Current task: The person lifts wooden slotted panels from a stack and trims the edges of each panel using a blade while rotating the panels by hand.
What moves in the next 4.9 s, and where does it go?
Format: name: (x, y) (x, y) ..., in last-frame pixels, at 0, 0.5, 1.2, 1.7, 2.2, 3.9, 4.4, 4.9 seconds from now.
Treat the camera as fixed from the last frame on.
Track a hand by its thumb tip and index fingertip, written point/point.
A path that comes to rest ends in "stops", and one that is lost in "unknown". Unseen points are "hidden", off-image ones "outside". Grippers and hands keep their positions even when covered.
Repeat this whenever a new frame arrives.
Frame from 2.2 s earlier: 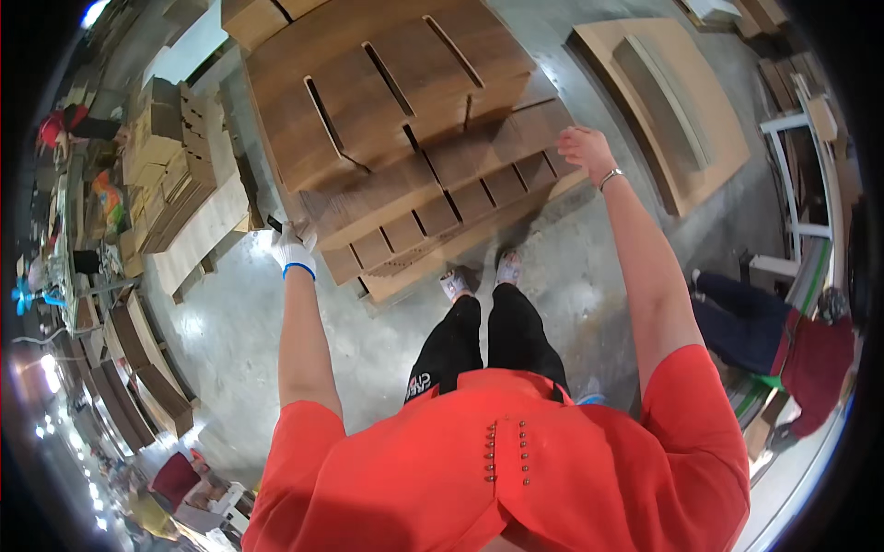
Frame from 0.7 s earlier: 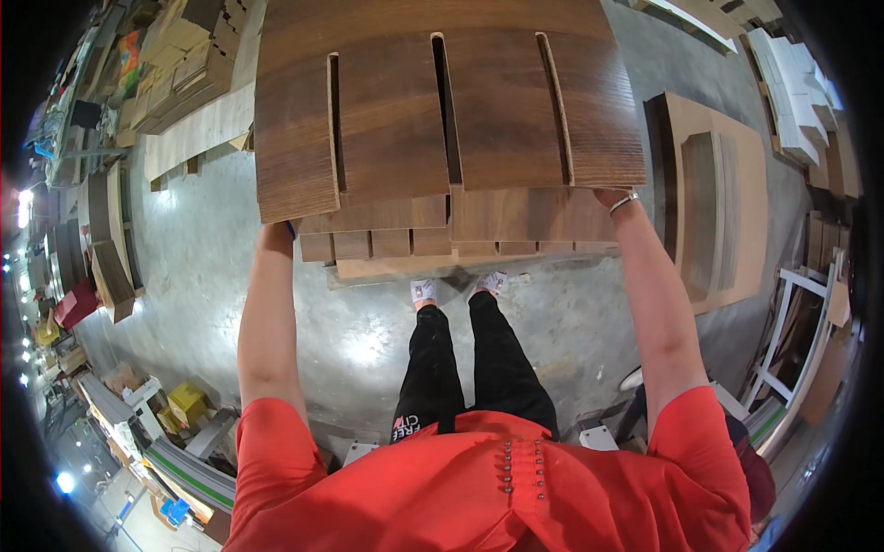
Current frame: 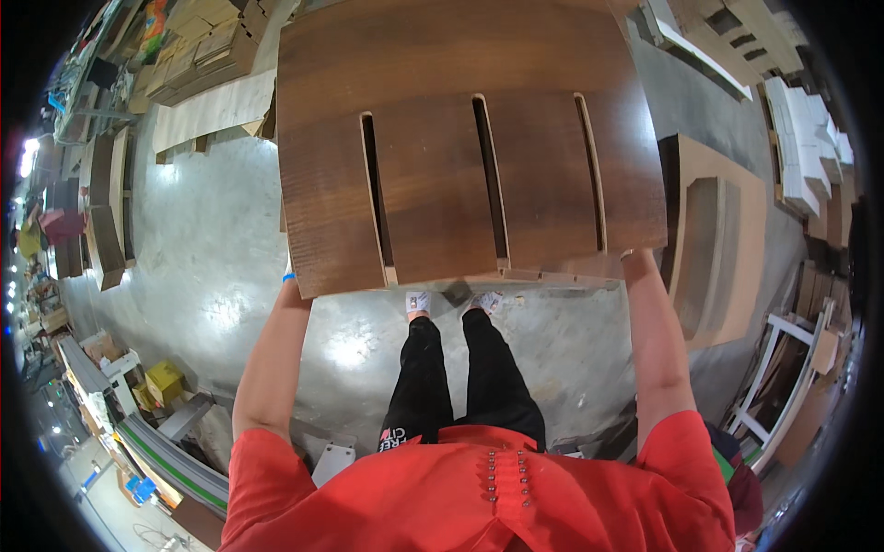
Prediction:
stack of brown slotted wooden panels: (472, 141) (474, 148) (461, 133) (426, 142) (391, 148) (348, 131) stops
small dark metal blade: hidden (316, 232) (332, 251) (304, 261) (273, 243) (202, 192) (203, 201) (204, 209)
left hand: (307, 220)/(323, 215) (329, 239)/(339, 237) (345, 248)/(350, 248) (318, 260)/(323, 257) (285, 242)/(290, 241) (201, 194)/(208, 195) (205, 174)/(207, 186) (208, 172)/(209, 183)

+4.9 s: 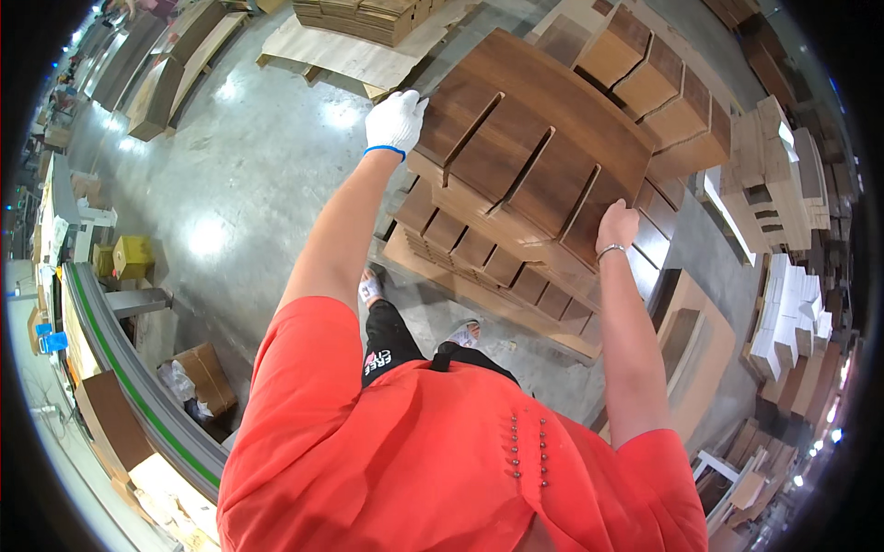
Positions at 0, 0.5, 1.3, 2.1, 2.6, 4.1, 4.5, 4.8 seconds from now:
small dark metal blade: (394, 123) (386, 128) (407, 160) (400, 145) (416, 65) (521, 45) (472, 90) (472, 84)
left hand: (425, 102)/(413, 109) (404, 130)/(407, 130) (416, 169)/(418, 160) (404, 146)/(410, 145) (422, 71)/(428, 81) (513, 48)/(517, 60) (475, 93)/(479, 103) (472, 86)/(477, 95)
right hand: (621, 200)/(622, 213) (648, 230)/(644, 236) (666, 239)/(660, 242) (666, 233)/(662, 238) (472, 219)/(459, 222) (433, 170)/(427, 178) (433, 178)/(419, 188) (468, 109)/(473, 110)

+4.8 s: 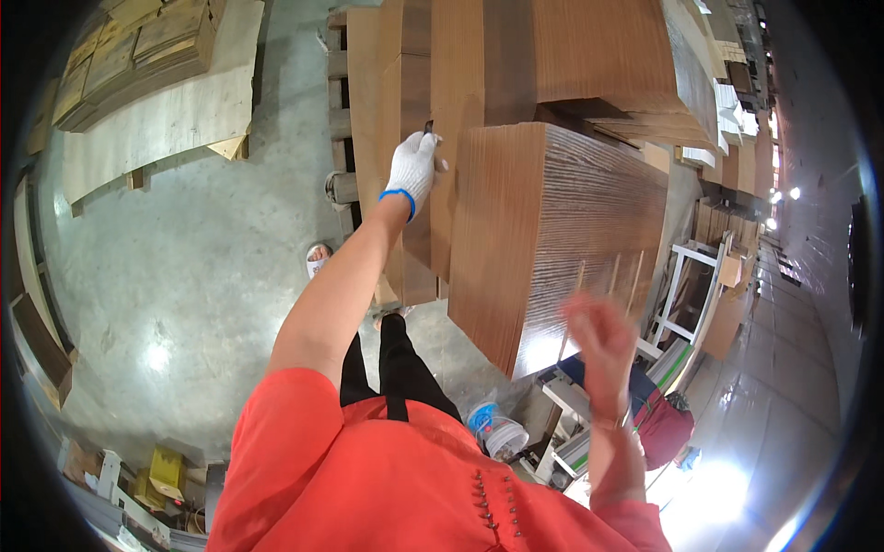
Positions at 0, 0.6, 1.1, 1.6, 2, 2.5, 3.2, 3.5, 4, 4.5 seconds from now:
small dark metal blade: (428, 130) (456, 146) (453, 149) (443, 147) (481, 130) (514, 126) (530, 88) (579, 101) (578, 153) (574, 155)
left hand: (433, 137)/(443, 145) (462, 156)/(466, 166) (460, 159)/(465, 168) (445, 156)/(457, 168) (481, 143)/(488, 158) (509, 137)/(511, 154) (516, 89)/(515, 103) (564, 101)/(557, 112) (570, 147)/(566, 152) (564, 149)/(560, 152)
right hand: (567, 320)/(566, 309) (530, 150)/(537, 133) (533, 147)/(535, 132) (566, 106)/(564, 120) (581, 123)/(566, 146) (574, 119)/(562, 149) (583, 142)/(575, 144) (650, 351)/(636, 345) (567, 372)/(551, 355) (588, 359)/(570, 346)

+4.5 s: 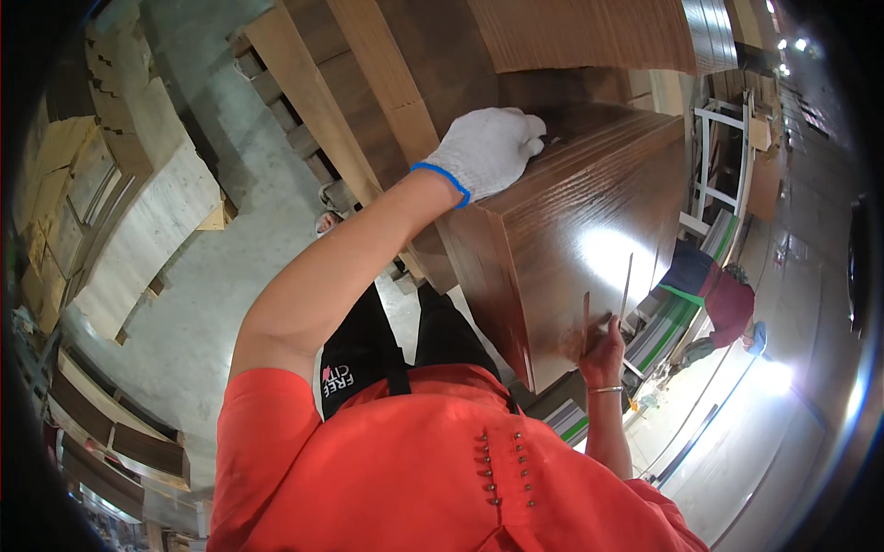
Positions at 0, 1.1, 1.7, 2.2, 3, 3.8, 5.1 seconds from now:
small dark metal blade: (550, 141) (431, 160) (480, 181) (517, 177) (399, 155) (525, 169) (477, 156)
left hand: (534, 141)/(532, 138) (425, 176)/(431, 172) (468, 190)/(461, 202) (487, 192)/(481, 204) (407, 168)/(405, 170) (492, 199)/(495, 169) (462, 181)/(464, 160)
right hand: (616, 318)/(597, 307) (646, 213)/(648, 187) (553, 152)/(541, 162) (555, 150)/(543, 159) (564, 147)/(547, 157) stops

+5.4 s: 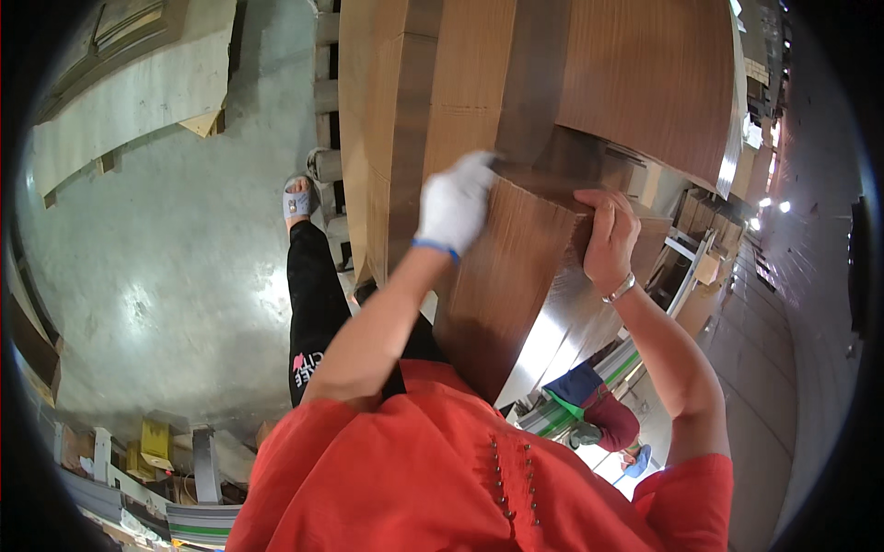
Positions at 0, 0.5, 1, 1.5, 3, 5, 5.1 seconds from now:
small dark metal blade: (495, 160) (608, 230) (490, 156) (566, 204) hidden hidden hidden
left hand: (475, 165)/(477, 154) (563, 232)/(576, 211) (506, 183)/(514, 162) (529, 204)/(537, 180) (558, 232)/(568, 204) (519, 205)/(532, 179) (536, 229)/(553, 205)

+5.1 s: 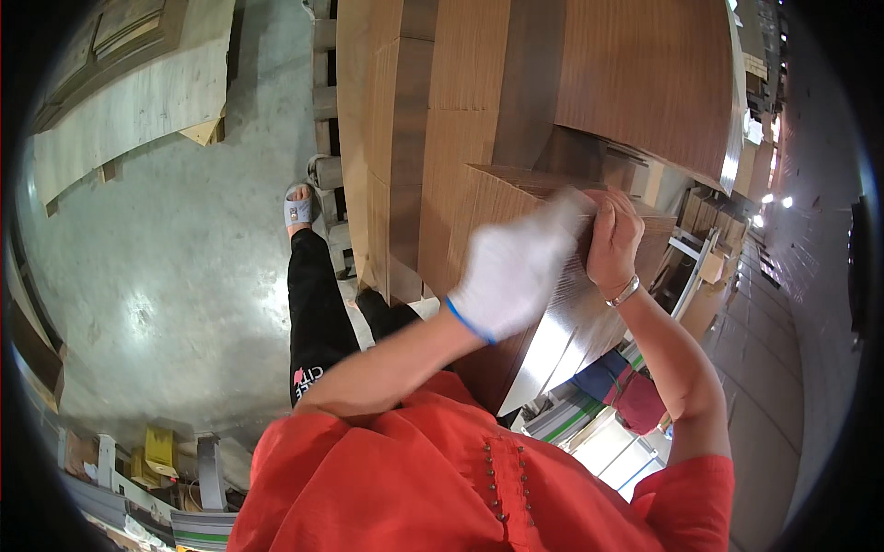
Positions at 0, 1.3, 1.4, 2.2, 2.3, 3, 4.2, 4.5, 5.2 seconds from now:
small dark metal blade: hidden (531, 179) (583, 210) (594, 229) (523, 170) (451, 152) (228, 272) (236, 271) (280, 207)
left hand: (532, 230)/(549, 205) (507, 195)/(515, 173) (539, 217)/(550, 191) (562, 243)/(574, 224) (504, 189)/(509, 174) (462, 164)/(468, 164) (233, 276)/(241, 286) (240, 278)/(248, 289) (286, 213)/(293, 233)
right hand: (601, 200)/(582, 199) (605, 200)/(585, 197) (606, 200)/(586, 198) (608, 202)/(588, 200) (608, 199)/(588, 197) (607, 199)/(587, 199) (472, 182)/(481, 178) (471, 172)/(477, 163) (537, 180)/(539, 182)

